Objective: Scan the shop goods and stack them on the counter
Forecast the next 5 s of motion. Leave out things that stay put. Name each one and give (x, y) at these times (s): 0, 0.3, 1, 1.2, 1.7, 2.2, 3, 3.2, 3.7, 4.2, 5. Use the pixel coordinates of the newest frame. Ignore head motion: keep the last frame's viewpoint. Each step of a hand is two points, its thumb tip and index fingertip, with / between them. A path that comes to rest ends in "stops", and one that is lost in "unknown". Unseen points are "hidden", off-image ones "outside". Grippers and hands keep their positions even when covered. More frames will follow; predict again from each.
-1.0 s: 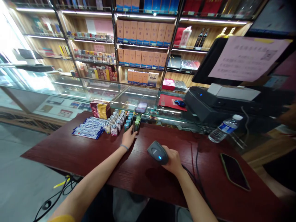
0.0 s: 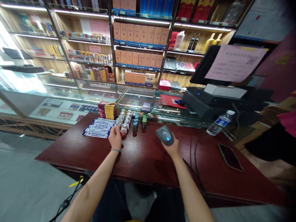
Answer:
gray handheld barcode scanner: (165, 135) (165, 136) (173, 134) (172, 136) (174, 139) (167, 144) (179, 137) (188, 136) (195, 135) (192, 135) (178, 139)
small green gum pack: (144, 125) (144, 125) (144, 125) (144, 125) (145, 125) (148, 126) (160, 125) (171, 123) (178, 122) (175, 123) hidden
left hand: (118, 127)/(120, 127) (118, 127)/(120, 127) (151, 129)/(145, 118) (149, 129)/(146, 120) (148, 126)/(147, 122) (148, 124)/(145, 118) (164, 127)/(160, 123) (175, 126)/(171, 123) (180, 123)/(178, 121) (177, 125)/(174, 120) (152, 125)/(143, 116)
right hand: (162, 139)/(166, 135) (162, 140)/(166, 135) (170, 139)/(173, 133) (171, 140)/(173, 135) (174, 143)/(175, 137) (171, 149)/(169, 139) (180, 142)/(181, 137) (188, 139)/(191, 136) (194, 137)/(196, 135) (191, 137)/(194, 135) (177, 142)/(179, 138)

